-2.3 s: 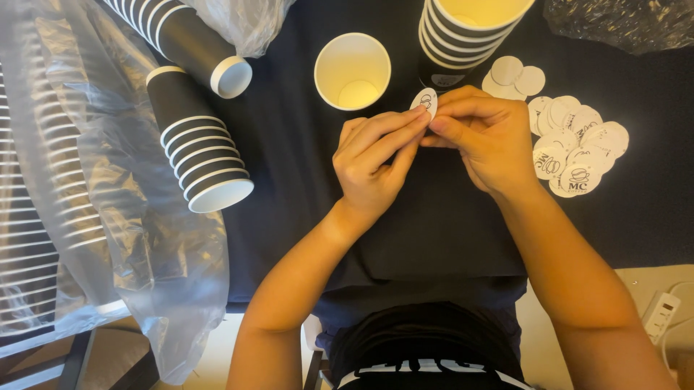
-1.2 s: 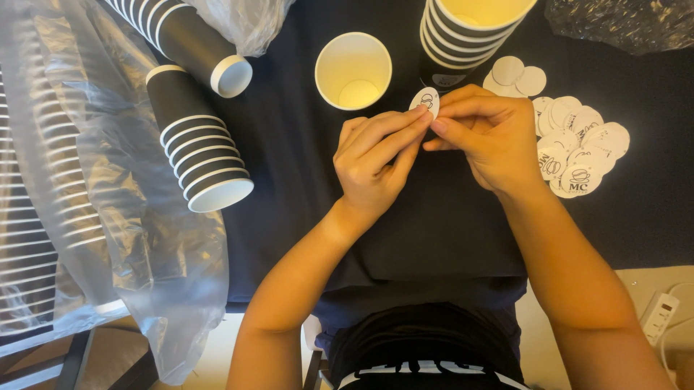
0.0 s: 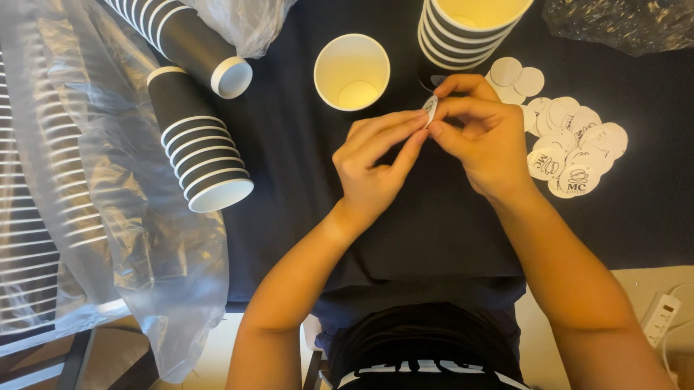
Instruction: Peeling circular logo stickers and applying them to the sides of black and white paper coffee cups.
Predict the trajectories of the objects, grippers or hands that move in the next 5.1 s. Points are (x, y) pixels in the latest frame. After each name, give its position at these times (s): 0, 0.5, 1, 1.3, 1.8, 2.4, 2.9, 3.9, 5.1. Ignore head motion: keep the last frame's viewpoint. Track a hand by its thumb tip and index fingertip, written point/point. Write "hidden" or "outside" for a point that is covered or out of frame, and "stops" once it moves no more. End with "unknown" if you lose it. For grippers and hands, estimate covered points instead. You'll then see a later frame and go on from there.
black paper cup: (351, 74) (351, 74) (351, 74) (351, 74) (351, 74) (351, 74) (387, 124) (380, 146) (393, 117)
round logo sticker: (429, 109) (426, 115) (378, 103) (391, 107) (421, 124) (442, 95) (422, 139) (429, 138) (411, 131)
white round sticker backing: hidden (430, 115) (436, 116) (508, 92) stops
left hand: (427, 128)/(427, 118) (420, 120)/(419, 118) (358, 108)/(359, 106) (367, 113)/(367, 113) (422, 137)/(415, 143) (389, 105)/(284, 32) (367, 108)/(390, 96) (372, 167)/(391, 120) (371, 111)/(399, 91)
right hand: (430, 121)/(433, 118) (424, 127)/(428, 122) (453, 123)/(455, 119) (529, 99)/(520, 101) (431, 134)/(423, 127) (453, 98)/(456, 87) (441, 138)/(459, 110) (430, 127)/(473, 106) (425, 129)/(431, 130)

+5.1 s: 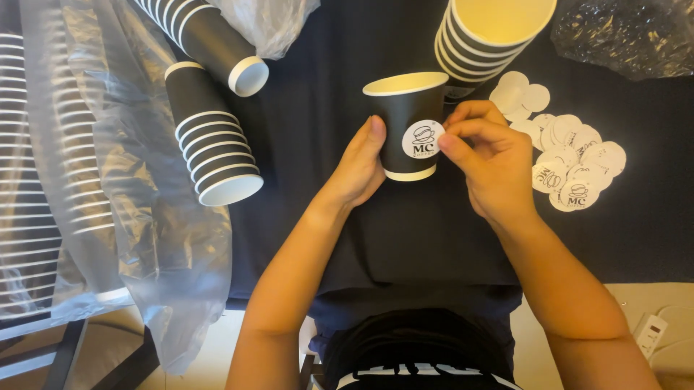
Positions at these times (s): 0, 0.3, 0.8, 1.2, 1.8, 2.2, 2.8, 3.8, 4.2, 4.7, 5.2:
black paper cup: (407, 125) (409, 126) (410, 125) (412, 125) (390, 114) (394, 112) (528, 64) (511, 13) stops
round logo sticker: (423, 139) (419, 139) (420, 137) (424, 138) (397, 125) (409, 123) hidden hidden hidden hidden hidden
black paper cup: (229, 185) (229, 185) (229, 185) (229, 185) (229, 185) (229, 185) (229, 185) (229, 185) (232, 181) (219, 191) (231, 224)
left hand: (385, 118)/(412, 101) (384, 117)/(416, 100) (385, 120)/(413, 100) (391, 124)/(412, 97) (359, 108)/(399, 89) (366, 118)/(397, 92) (411, 147)/(402, 84) (193, 191)/(201, 188) (193, 199)/(197, 190) (175, 206)/(179, 188) (199, 217)/(200, 198)
right hand: (437, 138)/(442, 140) (435, 135)/(439, 138) (436, 134)/(439, 136) (433, 135)/(448, 137) (396, 169)/(425, 103) (378, 175)/(379, 128) (469, 121)/(668, 25) (632, 70)/(642, 49) (534, 111)/(538, 93) (509, 170)/(517, 153) (519, 161)/(524, 154)

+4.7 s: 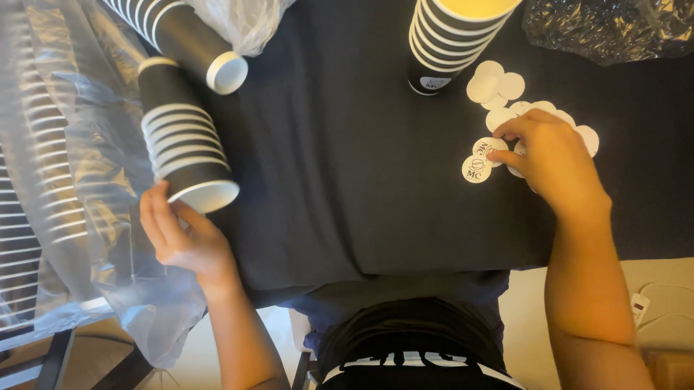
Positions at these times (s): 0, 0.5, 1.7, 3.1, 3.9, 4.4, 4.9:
black paper cup: (202, 188) (212, 219) (337, 94) (371, 92) stops
round logo sticker: (476, 169) (476, 169) (417, 122) (422, 113) (399, 117) stops
left hand: (158, 206)/(161, 188) (181, 214)/(181, 196) (336, 96)/(336, 67) (355, 146)/(318, 61) (405, 136)/(404, 125) stops
right hand: (490, 156)/(496, 139) (498, 147)/(503, 140) (423, 115)/(422, 105) (434, 111)/(426, 99) (408, 135)/(409, 126) stops

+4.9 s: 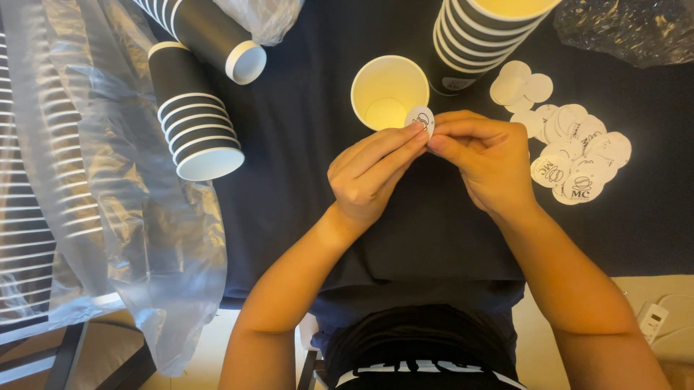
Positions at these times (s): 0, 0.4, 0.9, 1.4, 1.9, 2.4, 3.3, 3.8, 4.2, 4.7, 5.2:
round logo sticker: (420, 121) (419, 121) (421, 125) (418, 125) (420, 126) (417, 125) (416, 126) (427, 127) (430, 133) (432, 129) (426, 124)
right hand: (431, 138)/(430, 130) (430, 138)/(430, 130) (430, 140)/(429, 130) (429, 143)/(428, 133) (429, 143)/(428, 133) (427, 143)/(426, 133) (429, 146)/(429, 138) (434, 141)/(439, 140) (432, 147)/(435, 144) (434, 143)/(438, 141) (431, 140)/(435, 132)

